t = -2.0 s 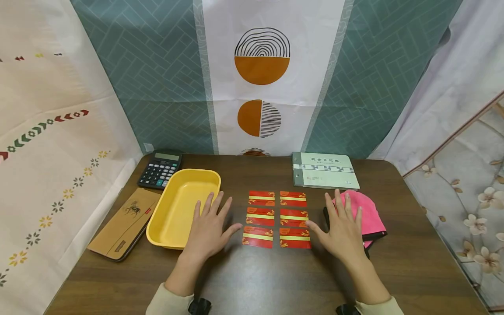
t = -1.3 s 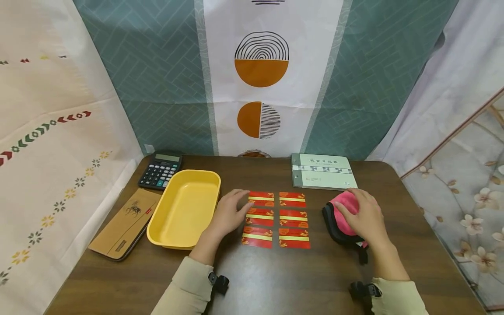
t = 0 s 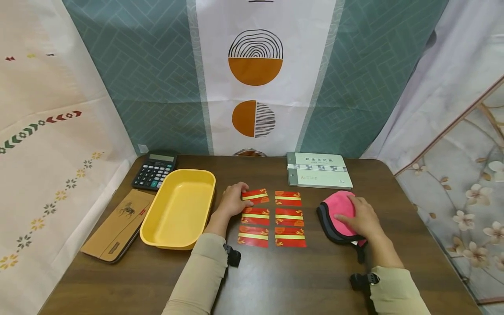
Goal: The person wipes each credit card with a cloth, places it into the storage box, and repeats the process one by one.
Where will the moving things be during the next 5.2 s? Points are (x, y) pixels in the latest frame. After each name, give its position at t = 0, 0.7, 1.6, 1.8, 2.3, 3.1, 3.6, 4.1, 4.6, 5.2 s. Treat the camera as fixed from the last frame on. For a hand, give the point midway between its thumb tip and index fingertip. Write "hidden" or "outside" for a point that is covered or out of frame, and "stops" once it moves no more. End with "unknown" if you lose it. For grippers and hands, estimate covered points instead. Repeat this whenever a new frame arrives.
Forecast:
pink and black cleaning cloth: (342, 216) (342, 217) (340, 217) (335, 218) (314, 217) (294, 217) (289, 219) (290, 217) (302, 215) (320, 211)
red credit card: (255, 196) (256, 196) (266, 189) (268, 186) (270, 185) (275, 193) (274, 193) (273, 193) (275, 196) (268, 183)
left hand: (249, 196) (250, 197) (255, 183) (257, 181) (259, 185) (273, 195) (273, 196) (271, 195) (263, 194) (252, 187)
right hand: (340, 206) (341, 205) (334, 198) (325, 198) (305, 195) (283, 193) (277, 197) (279, 196) (292, 191) (314, 186)

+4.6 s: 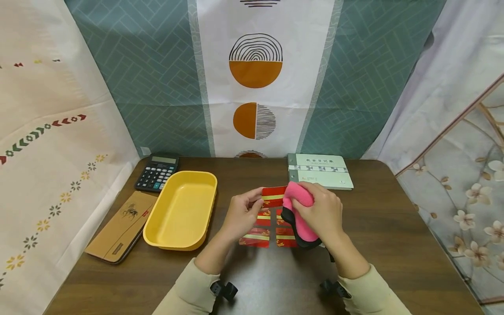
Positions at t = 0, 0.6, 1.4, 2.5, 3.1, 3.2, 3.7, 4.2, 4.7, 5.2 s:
pink and black cleaning cloth: (302, 214) (320, 211) (304, 212) (298, 215) (296, 214) (291, 216) (296, 212) (295, 213) (312, 212) (319, 213)
red credit card: (276, 196) (267, 184) (272, 189) (274, 195) (274, 193) (275, 195) (274, 193) (274, 194) (246, 183) (209, 173)
left hand: (264, 194) (253, 188) (259, 189) (264, 195) (264, 196) (267, 197) (264, 195) (262, 196) (231, 183) (194, 173)
right hand: (293, 191) (314, 186) (295, 189) (287, 192) (284, 193) (280, 195) (283, 191) (285, 191) (303, 188) (312, 189)

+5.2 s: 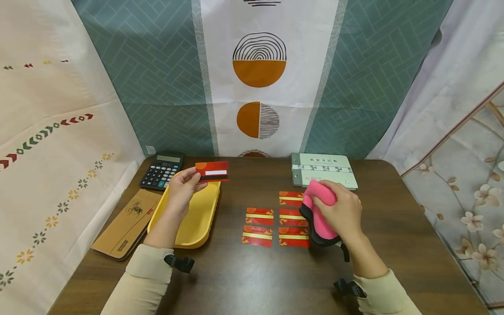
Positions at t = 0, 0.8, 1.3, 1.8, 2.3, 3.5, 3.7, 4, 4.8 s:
pink and black cleaning cloth: (322, 213) (322, 215) (323, 216) (326, 216) (329, 216) (332, 216) (332, 216) (333, 217) (338, 219)
red credit card: (212, 171) (201, 186) (202, 193) stops
left hand: (197, 172) (186, 187) (186, 190) (200, 177) (226, 179) (264, 189) (268, 190) (273, 192) (284, 198)
right hand: (315, 189) (314, 191) (316, 192) (321, 191) (323, 191) (326, 192) (326, 192) (326, 194) (330, 197)

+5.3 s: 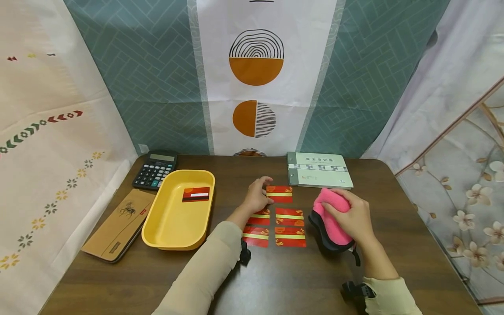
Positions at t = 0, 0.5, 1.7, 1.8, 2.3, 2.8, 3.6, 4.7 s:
pink and black cleaning cloth: (333, 220) (328, 218) (313, 213) (314, 212) (309, 215) (297, 218) (318, 212) (308, 214)
red credit card: (280, 194) (278, 181) (291, 193) (289, 193) (287, 195) (278, 197) (271, 190) (272, 191)
left hand: (271, 190) (267, 177) (280, 190) (278, 190) (277, 192) (275, 196) (256, 191) (255, 190)
right hand: (326, 197) (321, 194) (304, 190) (305, 189) (297, 191) (286, 196) (310, 188) (297, 191)

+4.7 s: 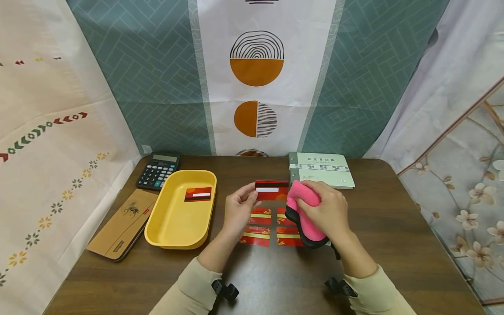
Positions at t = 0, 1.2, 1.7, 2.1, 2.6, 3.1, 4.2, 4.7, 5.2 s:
pink and black cleaning cloth: (308, 214) (294, 219) (294, 216) (302, 212) (309, 211) (312, 212) (315, 213) stops
red credit card: (272, 191) (285, 186) (277, 191) (277, 195) (267, 193) (237, 183) (195, 190) (198, 193) (198, 194)
left hand: (256, 189) (270, 193) (272, 195) (265, 196) (251, 192) (221, 178) (180, 187) (184, 188) (196, 183)
right hand: (298, 190) (279, 199) (283, 193) (292, 189) (300, 188) (304, 188) (307, 189) stops

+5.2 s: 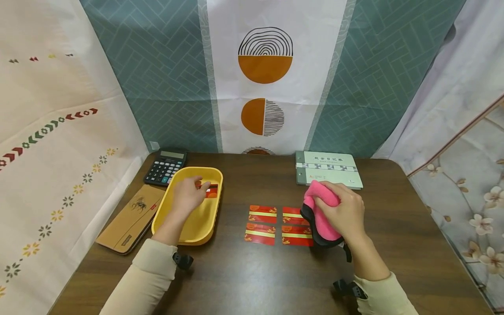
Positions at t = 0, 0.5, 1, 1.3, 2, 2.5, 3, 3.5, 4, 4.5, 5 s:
pink and black cleaning cloth: (324, 214) (327, 213) (328, 215) (330, 215) (337, 213) (336, 213) (334, 213) (326, 210) (313, 211) (303, 211) (296, 215)
red credit card: (262, 214) (262, 214) (262, 214) (262, 214) (260, 212) (257, 211) (266, 202) (280, 196) (286, 195) (291, 200) (300, 191)
left hand: (203, 180) (248, 191) (264, 207) (261, 208) (256, 210) (256, 211) (259, 197) (265, 186) (269, 180) (279, 185) (279, 185)
right hand: (316, 190) (320, 190) (321, 192) (323, 191) (332, 188) (331, 189) (327, 189) (319, 186) (305, 186) (292, 187) (281, 193)

